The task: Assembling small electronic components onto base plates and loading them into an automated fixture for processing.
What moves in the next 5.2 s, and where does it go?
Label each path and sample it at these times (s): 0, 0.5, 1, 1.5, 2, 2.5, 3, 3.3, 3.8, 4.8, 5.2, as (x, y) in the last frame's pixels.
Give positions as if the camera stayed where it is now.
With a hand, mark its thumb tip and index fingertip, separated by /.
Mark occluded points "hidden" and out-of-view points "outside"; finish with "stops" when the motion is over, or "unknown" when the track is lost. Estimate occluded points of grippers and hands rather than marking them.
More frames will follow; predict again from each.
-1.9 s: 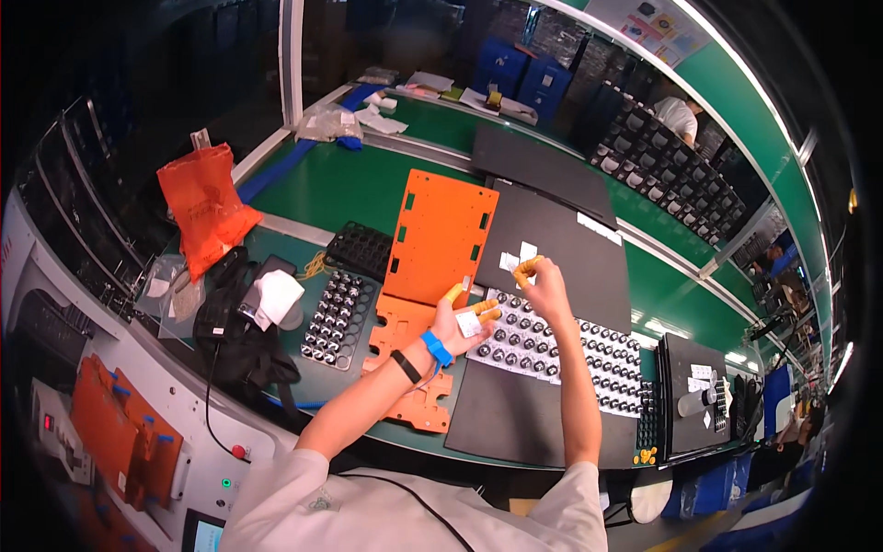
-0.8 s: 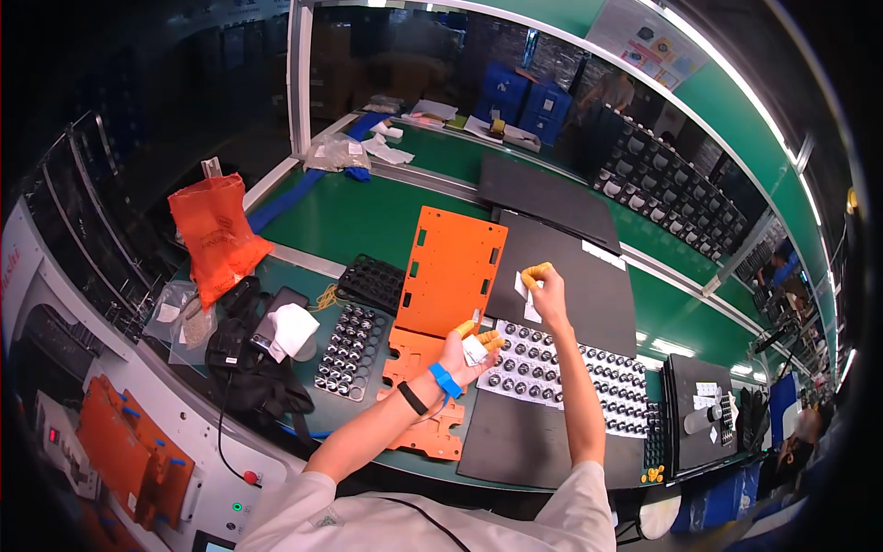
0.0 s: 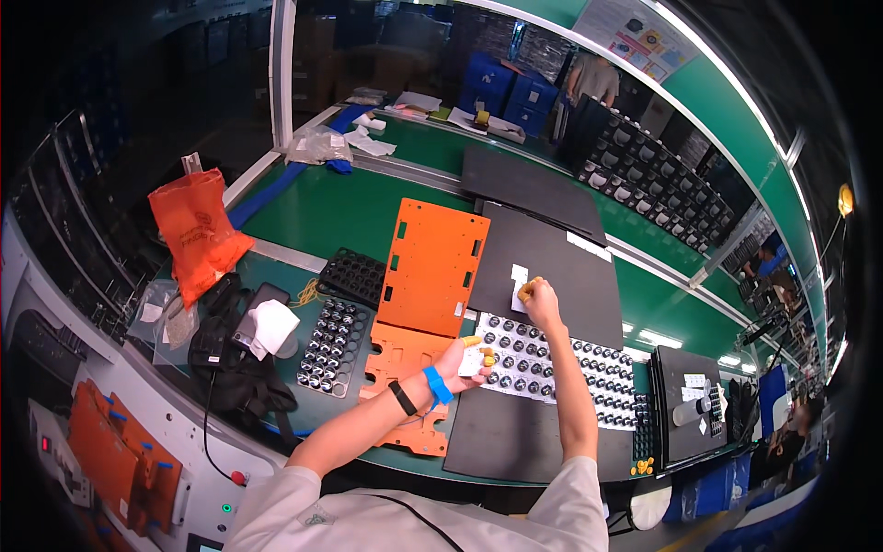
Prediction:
stack of white base plates: (470, 362) (465, 352) (474, 357) (467, 352) (471, 361) (473, 355) (453, 375) (405, 389) (336, 430) (338, 449) (354, 468)
white square base plate: (519, 273) (519, 273) (519, 273) (519, 273) (515, 274) (515, 289) (519, 289) (426, 379) (401, 406) (353, 454) (384, 474)
small black round component: hidden hidden hidden hidden hidden hidden hidden hidden hidden (379, 428) (398, 451)
left hand: (478, 335)/(488, 349) (470, 323)/(490, 341) (474, 328)/(496, 343) (474, 325)/(487, 342) (482, 337)/(488, 351) (482, 332)/(485, 346) (465, 352)/(474, 361) (403, 357)/(430, 373) (328, 426)/(339, 412) (350, 451)/(351, 415) (382, 480)/(377, 434)
right hand: (522, 293)/(522, 288) (505, 281)/(508, 277) (519, 279)/(523, 282) (498, 286)/(497, 289) (515, 272)/(522, 266) (517, 283)/(527, 281) (527, 279)/(534, 278) (451, 336)/(454, 331) (345, 399)/(345, 385) (379, 438)/(381, 420) (405, 463)/(401, 441)

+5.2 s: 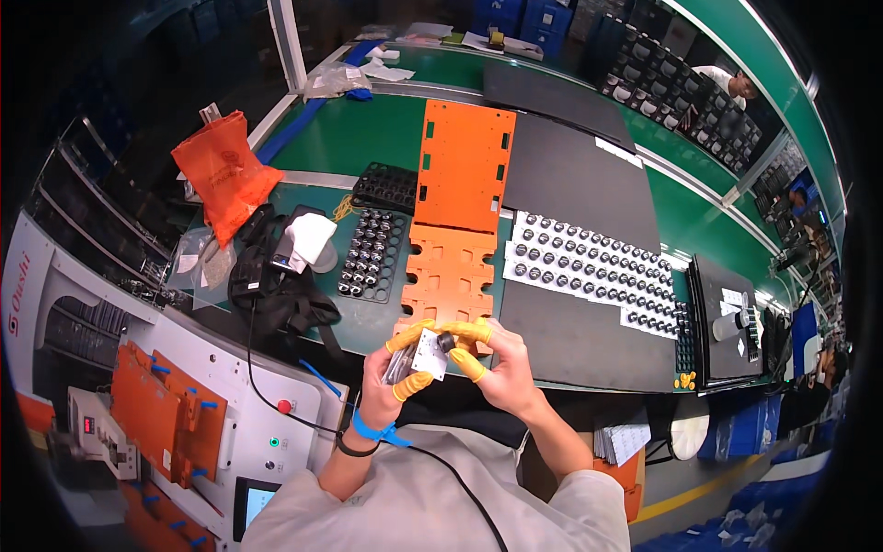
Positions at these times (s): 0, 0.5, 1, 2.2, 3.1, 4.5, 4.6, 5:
stack of white base plates: (400, 364) (399, 372) (426, 386) (439, 360) (379, 346) (414, 349) (412, 349) (431, 361)
white square base plate: (430, 355) (430, 359) (446, 360) (485, 258) stops
left hand: (429, 374)/(423, 326) (433, 377)/(427, 337) (418, 350)/(450, 347) (432, 354)/(446, 339) (378, 345)/(395, 333) (433, 348)/(439, 320) (430, 346)/(441, 322) (447, 349)/(464, 335)
right hand: (453, 356)/(448, 329) (452, 368)/(445, 342) (457, 360)/(457, 335) (488, 256)/(506, 255) (377, 278)/(389, 271) (462, 361)/(456, 334) (462, 364)/(455, 339) (468, 373)/(462, 351)

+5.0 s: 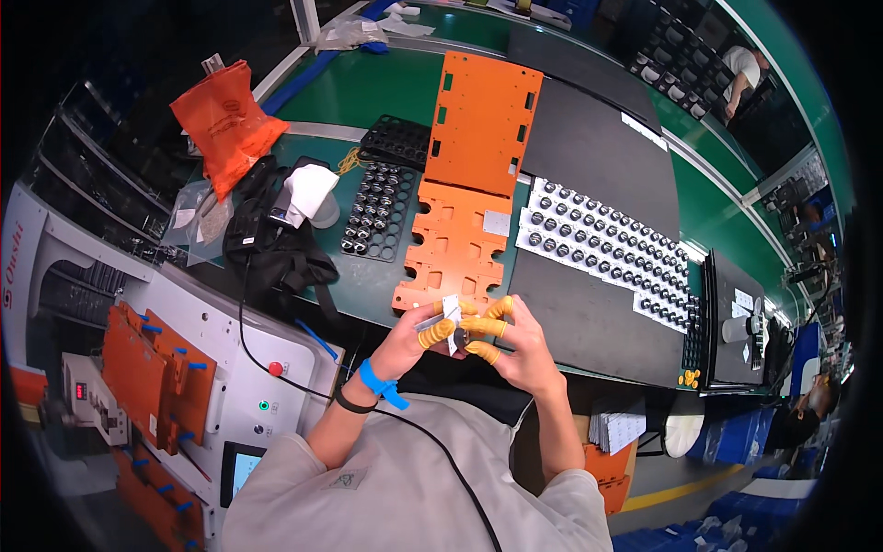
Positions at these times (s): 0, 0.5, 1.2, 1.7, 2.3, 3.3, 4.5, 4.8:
stack of white base plates: (432, 331) (438, 336) (450, 334) (427, 326) (410, 329) (396, 341) (393, 341) (367, 341)
white square base plate: (451, 320) (458, 325) (469, 317) (486, 284) (501, 256) (495, 255) stops
small black round component: (461, 335) (466, 342) (483, 326) hidden hidden hidden hidden hidden
left hand: (451, 320)/(470, 305) (457, 323)/(472, 323) (459, 308)/(480, 311) (418, 298)/(448, 311) (405, 300)/(430, 316) (394, 319)/(416, 321) (393, 337)/(409, 317) (362, 341)/(374, 319)
right hand: (471, 347)/(467, 323) (471, 354)/(475, 328) (475, 335)/(494, 316) (530, 257)/(534, 261) (510, 253)/(512, 268) (505, 254)/(514, 268) (408, 233)/(418, 225) (387, 226)/(396, 218)

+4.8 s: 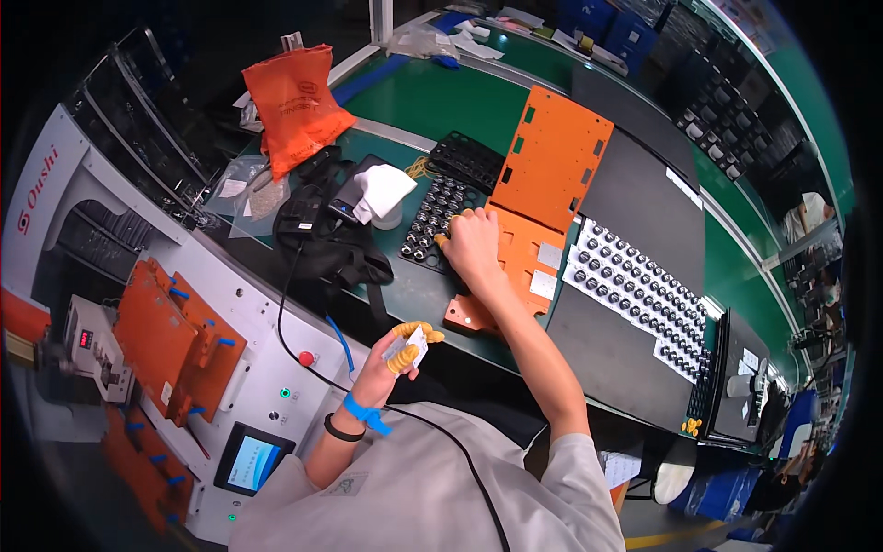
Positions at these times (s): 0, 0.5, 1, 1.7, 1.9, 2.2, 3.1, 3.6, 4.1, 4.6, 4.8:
stack of white base plates: (415, 346) (430, 339) (425, 332) (433, 358) (437, 360) (442, 362) (475, 338) (446, 327) (413, 321) (401, 345) (401, 342)
white square base plate: hidden hidden (458, 325) (473, 344) (476, 347) (480, 348) (543, 323) (534, 316) stops
left hand: (413, 345)/(424, 326) (428, 339)/(437, 314) (453, 344)/(448, 301) (477, 365)/(463, 323) (478, 364)/(468, 324) (482, 365)/(474, 325) (498, 334)/(502, 323) (466, 316)/(470, 310) (426, 335)/(417, 294) (392, 319)/(417, 313) (397, 322)/(420, 314)
right hand: (445, 238)/(454, 233) (444, 236)/(456, 230) (474, 343)/(477, 325) (483, 347)/(484, 342) (483, 347)/(485, 342) (487, 349)/(494, 343) (543, 329)/(550, 322) (534, 318)/(538, 337) (500, 292)/(512, 291) (445, 229)/(457, 224) (445, 227)/(459, 221)

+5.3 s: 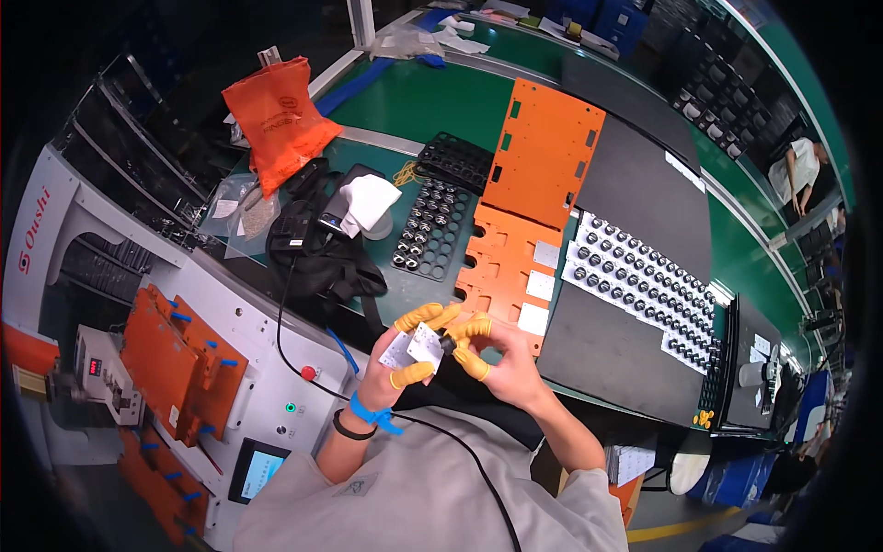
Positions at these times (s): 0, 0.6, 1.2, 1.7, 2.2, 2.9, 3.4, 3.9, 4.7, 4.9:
stack of white base plates: (399, 353) (414, 363) (429, 361) (459, 353) (442, 347) (460, 368) (403, 295) hidden hidden hidden
white square base plate: (426, 345) (441, 346) (451, 351) (498, 344) (481, 341) (472, 337) (439, 293) (465, 297) stops
small black round component: (447, 344) (448, 345) (459, 345) hidden hidden (473, 346) hidden hidden hidden hidden
left hand: (429, 366)/(436, 308) (439, 364)/(439, 313) (452, 361)/(452, 325) (485, 352)/(489, 327) (466, 336)/(470, 333) (460, 330)/(483, 348) (428, 289)/(419, 286) (452, 292)/(442, 290) (443, 296)/(427, 298) (411, 318)/(420, 318)
right hand: (455, 353)/(452, 334) (459, 357)/(459, 330) (464, 368)/(468, 334) (488, 349)/(499, 326) (491, 363)/(499, 338) (476, 359)/(486, 335) (512, 352)/(523, 330) (480, 359)/(488, 341) (446, 221)/(455, 213) (439, 219)/(453, 210)

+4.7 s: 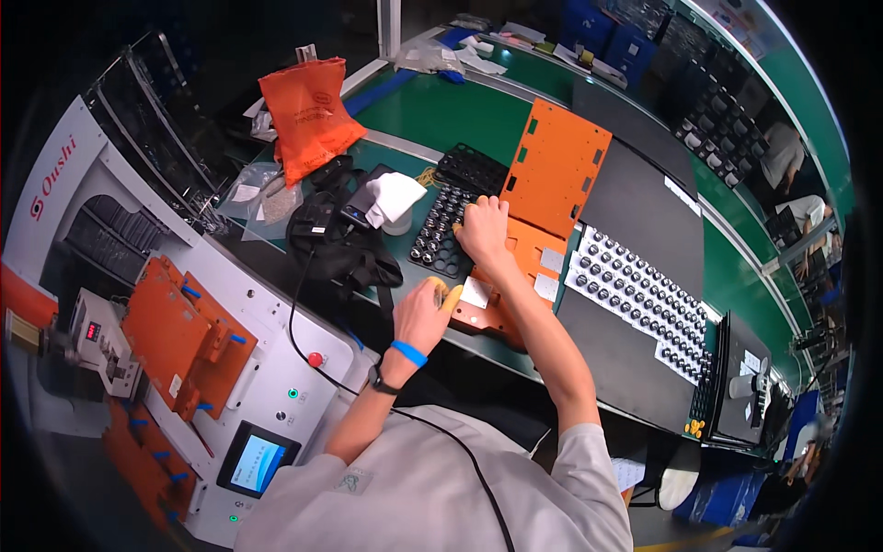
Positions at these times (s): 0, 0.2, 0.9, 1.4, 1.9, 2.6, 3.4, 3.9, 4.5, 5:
stack of white base plates: hidden hidden (439, 320) (446, 335) (456, 349) (450, 351) (468, 336) (477, 328) hidden hidden
white square base plate: hidden hidden hidden (459, 315) (465, 337) (487, 352) (495, 330) (514, 334) (480, 259) (484, 265)
small black round component: hidden hidden (453, 293) (465, 318) (471, 336) (491, 361) (497, 321) hidden hidden hidden
left hand: (454, 291)/(439, 293) (424, 310)/(431, 311) (416, 299)/(451, 304) (446, 312)/(466, 297) (459, 333)/(472, 315) (487, 371)/(493, 334) (474, 309)/(501, 314) (511, 335)/(511, 314) (463, 258)/(460, 256) (473, 264)/(462, 263)
right hand: (459, 224)/(468, 217) (453, 222)/(466, 215) (456, 302)/(467, 289) (468, 333)/(476, 311) (475, 350)/(483, 329) (485, 367)/(501, 353) (495, 346)/(510, 315) (516, 339)/(522, 320) (562, 330)/(597, 296) (552, 331)/(583, 295)

